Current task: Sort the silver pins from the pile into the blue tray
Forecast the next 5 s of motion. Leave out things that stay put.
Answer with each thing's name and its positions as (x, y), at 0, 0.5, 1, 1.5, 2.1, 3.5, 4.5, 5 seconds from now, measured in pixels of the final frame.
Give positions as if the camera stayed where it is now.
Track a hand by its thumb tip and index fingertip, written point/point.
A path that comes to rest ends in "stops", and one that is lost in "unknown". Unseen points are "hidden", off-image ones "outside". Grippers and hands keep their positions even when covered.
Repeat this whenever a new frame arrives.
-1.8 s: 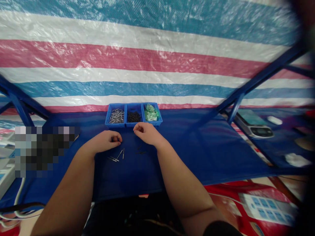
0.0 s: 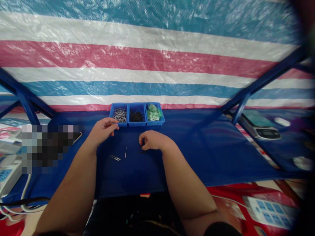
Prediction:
silver pin: (125, 152) (125, 152) (127, 152) (125, 124) hidden hidden hidden hidden
silver pin: (117, 157) (117, 157) (117, 157) (117, 157) (117, 157) (121, 151) hidden hidden
silver pin: (115, 158) (115, 158) (115, 158) (115, 158) (115, 158) (115, 158) (115, 158) (114, 144)
left hand: (119, 126)/(119, 123) (119, 150)/(127, 150) (124, 150)/(127, 151) (123, 127)/(122, 127) (114, 122)/(114, 121) (117, 150)/(119, 151) (104, 134)/(101, 135) (106, 147)/(104, 145)
right hand: (144, 149)/(142, 146) (139, 132)/(138, 132) (138, 126)/(137, 119) (141, 153)/(142, 148) (139, 140)/(138, 141) (146, 153)/(143, 149) (138, 125)/(140, 124) (135, 126)/(136, 126)

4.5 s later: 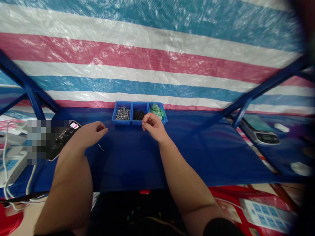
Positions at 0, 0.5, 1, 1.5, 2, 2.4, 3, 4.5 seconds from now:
blue plastic tray: (123, 113) (123, 113) (123, 113) (123, 113) (123, 113) (123, 113) (121, 113) (113, 131)
heap of silver pins: (123, 113) (123, 113) (123, 113) (123, 113) (123, 113) (123, 113) (122, 114) (114, 132)
silver pin: (101, 147) (109, 138) (118, 127) hidden hidden hidden hidden hidden
left hand: (108, 131)/(105, 132) (109, 144)/(107, 142) (118, 120)/(117, 119) (117, 119)/(114, 115) (116, 121)/(117, 119) (117, 122)/(118, 119) (122, 132)/(115, 118) (108, 139)/(97, 134)
right hand: (142, 123)/(144, 122) (139, 125)/(139, 124) (139, 127)/(139, 127) (138, 129)/(137, 129) (136, 133)/(135, 132) (137, 138)/(136, 138) (156, 162)/(151, 159) (166, 164)/(163, 164)

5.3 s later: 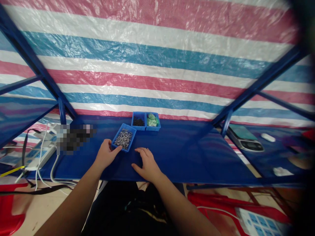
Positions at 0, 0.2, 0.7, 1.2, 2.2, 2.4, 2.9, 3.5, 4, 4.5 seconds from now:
blue plastic tray: (124, 138) (123, 139) (124, 138) (130, 138) (129, 135) (126, 134) (123, 133) (118, 127) (121, 122) (125, 120)
heap of silver pins: (124, 138) (122, 140) (124, 139) (127, 141) (132, 145) (132, 145) (133, 146) stops
left hand: (120, 146)/(113, 144) (119, 147)/(112, 146) (122, 149)/(116, 143) (130, 152)/(124, 139) (123, 146)/(121, 134) (121, 145)/(117, 133) (119, 144)/(114, 133) (115, 131)/(109, 130) (119, 126)/(113, 126) (124, 124)/(118, 126)
right hand: (135, 164)/(135, 150) (139, 155)/(138, 146) (132, 150)/(136, 139) (130, 157)/(136, 139) (133, 154)/(138, 140) (133, 154)/(137, 141) (133, 154)/(137, 141) (135, 157)/(139, 142) (143, 153)/(150, 139) (138, 145)/(145, 134)

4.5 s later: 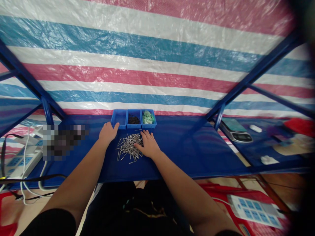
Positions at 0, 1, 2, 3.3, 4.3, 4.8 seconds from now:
blue plastic tray: (134, 119) (134, 119) (134, 119) (134, 119) (135, 126) (136, 131)
blue tray of green pieces: (149, 118) (149, 118) (149, 118) (158, 119) stops
heap of small black screws: (133, 120) (133, 120) (133, 120) (133, 120) (135, 128) (136, 133)
left hand: (118, 123)/(112, 125) (138, 163)/(129, 137) (138, 156)/(135, 138) (139, 156)/(134, 136) (139, 159)/(135, 137) (138, 155)/(134, 136)
right hand: (135, 144)/(141, 132) (133, 140)/(134, 133) (133, 145)/(132, 137) (156, 128)/(159, 122) unknown

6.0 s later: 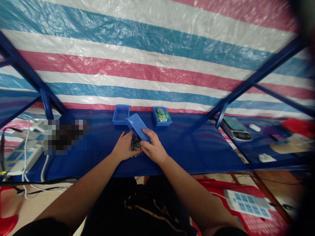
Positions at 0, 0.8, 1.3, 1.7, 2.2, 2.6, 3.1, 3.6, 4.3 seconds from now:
blue plastic tray: (138, 127) (142, 125) (146, 124) (148, 121) (144, 116) (138, 115) stops
blue tray of green pieces: (162, 116) (162, 116) (162, 116) (162, 116) (162, 116) (162, 116) (162, 116) (162, 116) (151, 115)
left hand: (142, 151)/(137, 133) (142, 151)/(137, 133) (141, 152)/(136, 131) (142, 152)/(136, 130) (140, 149)/(135, 130) (134, 138)/(130, 129) (134, 138)/(130, 130) (133, 137)/(129, 129) (130, 123)/(133, 119)
right hand: (143, 145)/(140, 145) (148, 142)/(144, 142) (152, 141)/(148, 140) (153, 137)/(151, 136) (145, 124)/(148, 120) (144, 122)/(143, 121) (144, 125)/(141, 119) (167, 125)/(168, 121) (154, 125)/(153, 121)

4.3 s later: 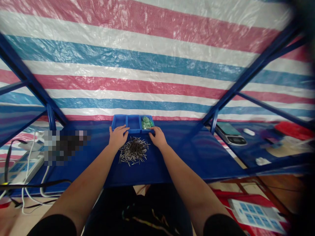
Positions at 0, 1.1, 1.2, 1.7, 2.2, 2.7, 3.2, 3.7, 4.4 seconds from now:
left hand: (127, 132)/(130, 128) (123, 133)/(126, 131) (125, 139)/(127, 136) (131, 152)/(132, 146) (129, 149)/(131, 147) (125, 145)/(125, 143) (119, 141)/(120, 145) (122, 143)/(121, 143) (125, 145)/(124, 145)
right hand: (151, 133)/(150, 129) (154, 136)/(155, 132) (151, 140)/(150, 138) (140, 150)/(138, 145) (144, 145)/(141, 145) (147, 141)/(146, 140) (151, 139)/(151, 140) (144, 140)/(144, 140) (142, 134)/(140, 134)

